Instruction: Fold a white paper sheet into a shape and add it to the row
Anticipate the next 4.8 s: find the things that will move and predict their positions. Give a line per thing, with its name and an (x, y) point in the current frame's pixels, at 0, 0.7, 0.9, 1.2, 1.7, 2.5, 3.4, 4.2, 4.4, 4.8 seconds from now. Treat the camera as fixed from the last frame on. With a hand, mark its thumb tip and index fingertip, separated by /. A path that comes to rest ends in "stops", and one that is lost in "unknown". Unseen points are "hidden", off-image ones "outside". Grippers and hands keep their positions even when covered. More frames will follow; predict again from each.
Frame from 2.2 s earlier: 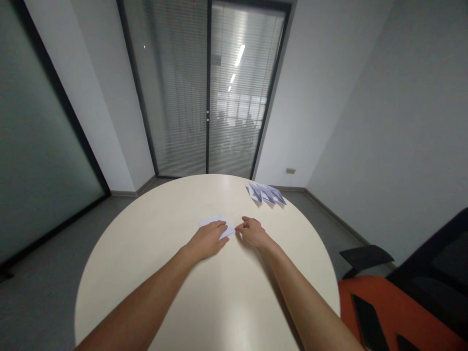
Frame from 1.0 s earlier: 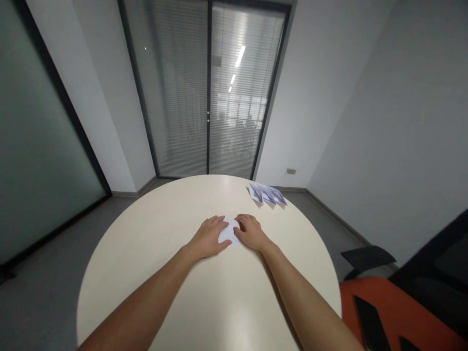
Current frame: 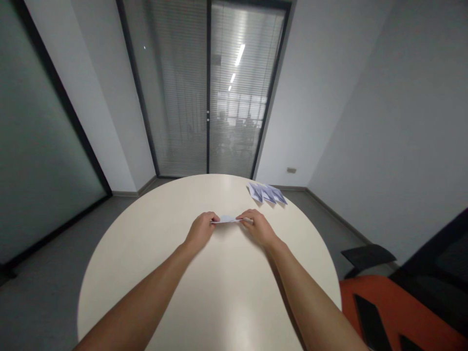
left hand: (213, 225)/(219, 223) (221, 236)/(225, 234) (223, 232)/(225, 232) (221, 227)/(221, 230) (220, 226)/(223, 218) (219, 228)/(226, 225) (226, 230)/(226, 228) (223, 230)/(227, 224) (223, 230)/(228, 222) (223, 229)/(230, 222)
right hand: (242, 221)/(236, 219) (240, 234)/(230, 229) (237, 233)/(233, 234) (237, 228)/(239, 234) (237, 223)/(238, 227) (232, 227)/(226, 217) (228, 232)/(229, 218) (228, 232)/(227, 216) (228, 232)/(231, 217) (227, 240)/(232, 223)

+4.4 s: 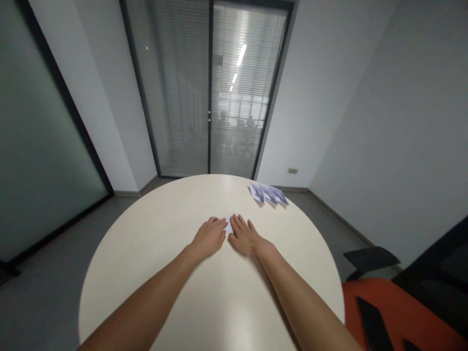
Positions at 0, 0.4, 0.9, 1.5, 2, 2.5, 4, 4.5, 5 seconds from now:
right hand: (229, 234)/(231, 218) (227, 241)/(232, 224) (226, 241)/(239, 224) (227, 239)/(227, 218) (239, 235)/(233, 226) (238, 229)/(237, 229) (238, 224)/(233, 216) (240, 226)/(233, 222) (235, 232)/(226, 223)

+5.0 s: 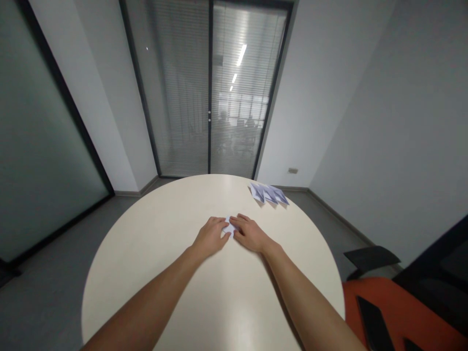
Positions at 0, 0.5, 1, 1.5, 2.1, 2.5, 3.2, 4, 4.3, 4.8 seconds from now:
right hand: (235, 232)/(226, 223) (230, 232)/(226, 218) (226, 245)/(230, 225) (228, 237)/(228, 223) (224, 242)/(224, 218) (218, 245)/(226, 222) (232, 244)/(229, 229) (233, 233)/(231, 223) stops

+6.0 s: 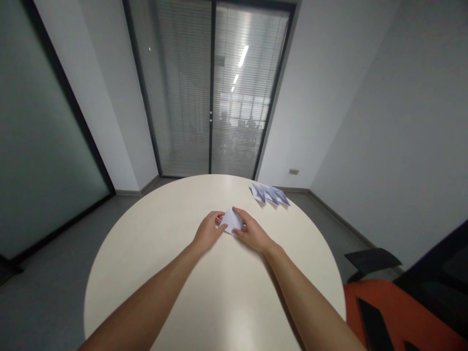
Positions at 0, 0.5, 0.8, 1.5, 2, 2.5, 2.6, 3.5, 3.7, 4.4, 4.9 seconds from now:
left hand: (224, 225)/(225, 215) (225, 219)/(228, 219) (224, 220)/(227, 221) (223, 225)/(226, 226) (227, 222)/(229, 221) (226, 216)/(227, 216) (226, 216)/(227, 215) (213, 206)/(211, 208) (209, 205)/(208, 207) (220, 209)/(219, 210) (218, 212)/(214, 205)
right hand: (234, 230)/(231, 209) (237, 220)/(234, 217) (235, 225)/(234, 214) (235, 235)/(232, 221) (236, 226)/(234, 219) (239, 218)/(235, 214) (239, 217)/(236, 214) (247, 210)/(249, 210) (248, 212)/(250, 209) (233, 231)/(237, 206) (236, 227)/(235, 219)

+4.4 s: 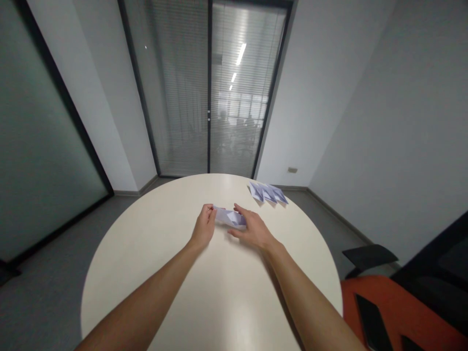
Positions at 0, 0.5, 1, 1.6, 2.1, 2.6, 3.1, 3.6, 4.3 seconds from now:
folded white paper: (230, 217) (228, 223) (230, 225) (225, 225) (226, 225) (229, 225) (228, 225) (221, 223) (230, 224)
left hand: (217, 209)/(216, 210) (215, 212)/(211, 205) (225, 231)/(230, 219) (223, 233)/(224, 220) (225, 232)/(224, 220) (223, 229)/(217, 218) (219, 227)/(212, 216) (219, 227)/(213, 213) (224, 228)/(227, 221)
right hand: (231, 231)/(234, 205) (234, 226)/(232, 219) (236, 224)/(231, 218) (224, 234)/(223, 220) (225, 235)/(229, 221) (234, 237)/(241, 221) (235, 234)/(241, 221) (227, 234)/(226, 220) (234, 230)/(239, 218)

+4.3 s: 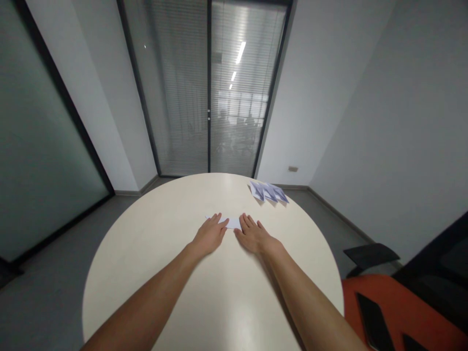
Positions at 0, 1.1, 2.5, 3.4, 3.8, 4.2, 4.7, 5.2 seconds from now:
folded white paper: (231, 223) (230, 223) (229, 224) (231, 225) (231, 224) (230, 222) (235, 217) (236, 204)
left hand: (225, 227)/(228, 220) (223, 225)/(225, 218) (224, 226)/(219, 220) (221, 223)/(223, 222) (221, 221)/(223, 221) (216, 219)/(217, 219) (206, 211)/(207, 213) (211, 220)/(211, 215)
right hand: (236, 229)/(241, 217) (234, 242)/(235, 226) (240, 227)/(238, 224) (241, 227)/(239, 220) (243, 223)/(241, 223) (246, 221)/(245, 223) (250, 219)/(249, 220) (252, 216)/(244, 209)

